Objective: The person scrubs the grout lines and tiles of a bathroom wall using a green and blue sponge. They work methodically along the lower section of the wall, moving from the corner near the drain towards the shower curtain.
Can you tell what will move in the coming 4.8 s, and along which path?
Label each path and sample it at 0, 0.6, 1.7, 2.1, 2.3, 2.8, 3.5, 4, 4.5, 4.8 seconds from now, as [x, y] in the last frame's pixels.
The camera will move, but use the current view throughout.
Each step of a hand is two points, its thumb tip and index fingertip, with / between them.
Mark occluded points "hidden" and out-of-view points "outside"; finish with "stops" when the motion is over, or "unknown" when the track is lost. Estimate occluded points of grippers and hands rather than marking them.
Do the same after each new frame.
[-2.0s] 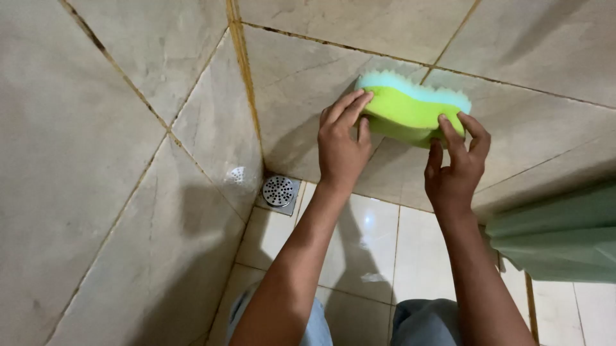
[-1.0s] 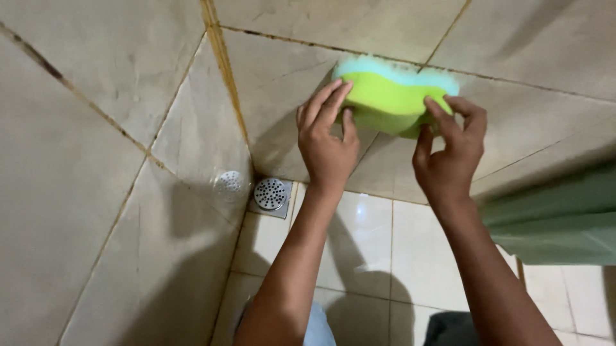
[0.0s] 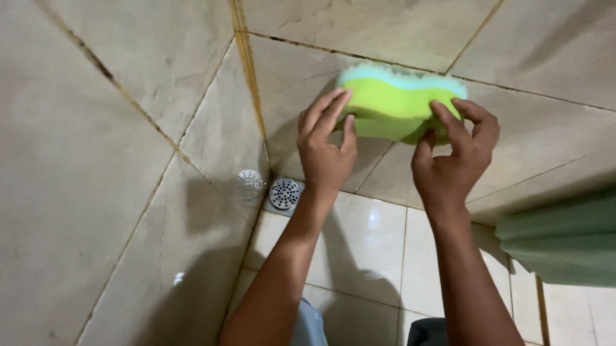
green and blue sponge: [400, 102] [391, 101] [377, 101] [380, 98] [374, 99] [362, 93] [342, 102] [329, 99] [330, 113] [329, 122]
left hand: [349, 117]/[347, 90] [336, 115]/[333, 87] [321, 115]/[316, 87] [318, 113]/[314, 85] [316, 114]/[317, 87] [306, 109]/[293, 87] [291, 117]/[289, 94] [279, 114]/[270, 92] [284, 129]/[279, 114] [289, 135]/[284, 122]
right hand: [434, 132]/[433, 108] [413, 135]/[414, 109] [402, 134]/[404, 109] [405, 132]/[409, 111] [399, 133]/[396, 108] [397, 128]/[393, 107] [377, 141]/[365, 109] [365, 148]/[354, 112] [355, 148]/[353, 130] [354, 143]/[349, 131]

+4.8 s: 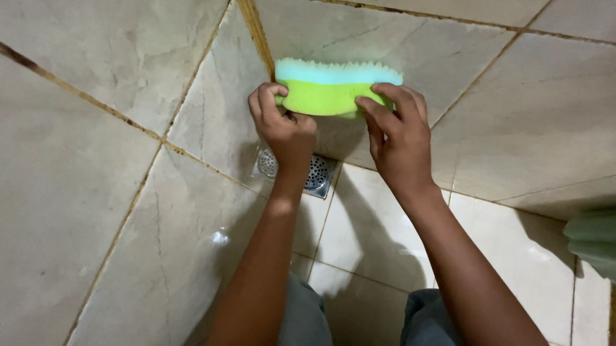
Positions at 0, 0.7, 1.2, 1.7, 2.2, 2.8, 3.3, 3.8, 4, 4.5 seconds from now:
green and blue sponge: [336, 89] [352, 86] [363, 87] [370, 94] [374, 91] [391, 94] [389, 92] [385, 99] [373, 105] [383, 106]
left hand: [292, 107]/[284, 93] [307, 102]/[302, 81] [323, 104]/[317, 86] [328, 111]/[324, 95] [327, 107]/[324, 92] [346, 101]/[343, 87] [345, 101]/[343, 87] [344, 106]/[338, 84] [338, 116]/[334, 98] [350, 119]/[341, 103]
right hand: [367, 114]/[360, 100] [391, 116]/[385, 98] [397, 117]/[391, 103] [405, 118]/[397, 106] [411, 116]/[398, 103] [403, 124]/[408, 106] [407, 124]/[407, 109] [408, 128]/[405, 111] [399, 136]/[393, 119] [405, 130]/[400, 117]

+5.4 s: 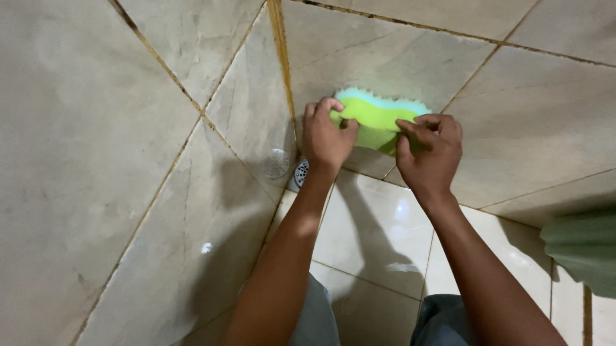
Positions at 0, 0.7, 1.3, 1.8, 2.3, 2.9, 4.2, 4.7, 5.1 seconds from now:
green and blue sponge: [379, 118] [382, 112] [376, 113] [361, 109] [360, 104] [353, 106] [335, 104] [335, 108] [332, 110]
left hand: [349, 122]/[340, 110] [350, 120]/[340, 105] [348, 121]/[340, 108] [334, 112]/[325, 99] [327, 111]/[318, 99] [322, 112]/[314, 99] [304, 110]/[300, 94] [299, 115]/[298, 96] [299, 117]/[299, 101]
right hand: [403, 135]/[398, 124] [404, 129]/[400, 116] [399, 134]/[395, 123] [385, 135]/[377, 119] [384, 129]/[378, 114] [377, 129]/[370, 113] [359, 135]/[354, 118] [358, 135]/[351, 118] [353, 137]/[345, 121]

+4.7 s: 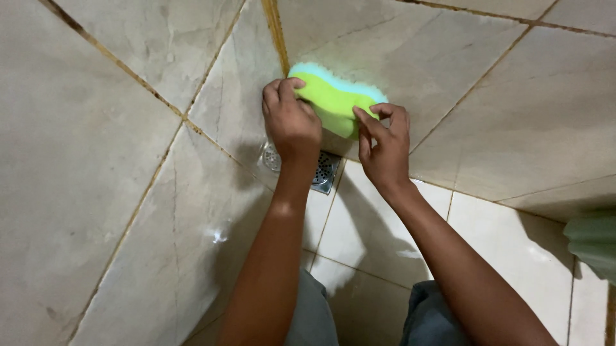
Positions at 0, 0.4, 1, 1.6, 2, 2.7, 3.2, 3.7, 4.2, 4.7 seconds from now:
green and blue sponge: [337, 98] [334, 100] [338, 103] [343, 113] [350, 119] [372, 115] [367, 116] [368, 115] [370, 113] [375, 111]
left hand: [300, 105]/[298, 85] [300, 107]/[300, 90] [303, 115]/[301, 94] [315, 124]/[310, 105] [319, 126]/[316, 106] [342, 125]/[338, 105] [336, 123]/[333, 105] [337, 125]/[338, 108] [340, 124]/[339, 105] [344, 122]/[341, 104]
right hand: [361, 126]/[353, 108] [355, 129]/[348, 112] [360, 128]/[351, 114] [365, 131]/[359, 122] [374, 137]/[368, 124] [393, 130]/[394, 122] [388, 133]/[388, 124] [387, 132]/[387, 121] [389, 131]/[388, 119] [396, 123]/[397, 119]

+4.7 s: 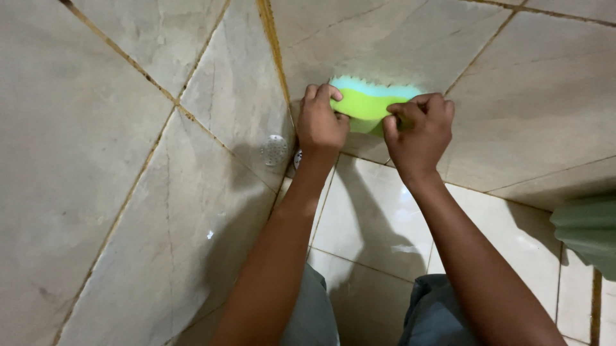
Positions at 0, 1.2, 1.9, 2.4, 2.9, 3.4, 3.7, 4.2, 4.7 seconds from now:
green and blue sponge: [372, 105] [382, 101] [380, 101] [382, 102] [382, 102] [385, 99] [385, 103] stops
left hand: [340, 117]/[337, 98] [347, 116]/[346, 96] stops
right hand: [392, 117]/[394, 112] [404, 114]/[404, 111] [404, 112]/[402, 110] [408, 112]/[407, 112] [408, 112]/[408, 112] [413, 107]/[412, 112] [413, 110]/[410, 110] [410, 110]/[408, 113] [415, 110]/[411, 112]

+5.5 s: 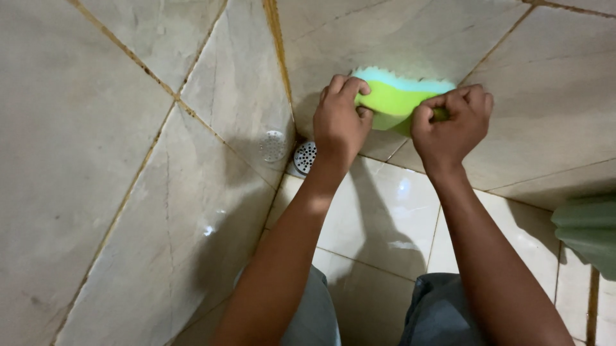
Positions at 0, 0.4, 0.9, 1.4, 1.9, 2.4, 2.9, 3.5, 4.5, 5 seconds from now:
green and blue sponge: [400, 98] [399, 105] [397, 108] [401, 108] [405, 109] [413, 109] [424, 108] [427, 114] [432, 122] [427, 127]
left hand: [362, 109]/[365, 90] [360, 113]/[363, 94] [360, 117]/[361, 99] [366, 119]/[367, 101] [367, 119]/[370, 100] [374, 119]/[375, 100] [382, 119]/[386, 98] [386, 122]/[393, 103] [391, 123]/[397, 105] [389, 131]/[399, 114]
right hand: [436, 109]/[437, 115] [432, 115]/[433, 119] [426, 115]/[428, 121] [433, 114]/[438, 119] [438, 117]/[440, 124] [444, 116]/[448, 123] [461, 118]/[462, 123] [463, 121]/[465, 127] [459, 130]/[462, 119] [448, 144]/[457, 131]

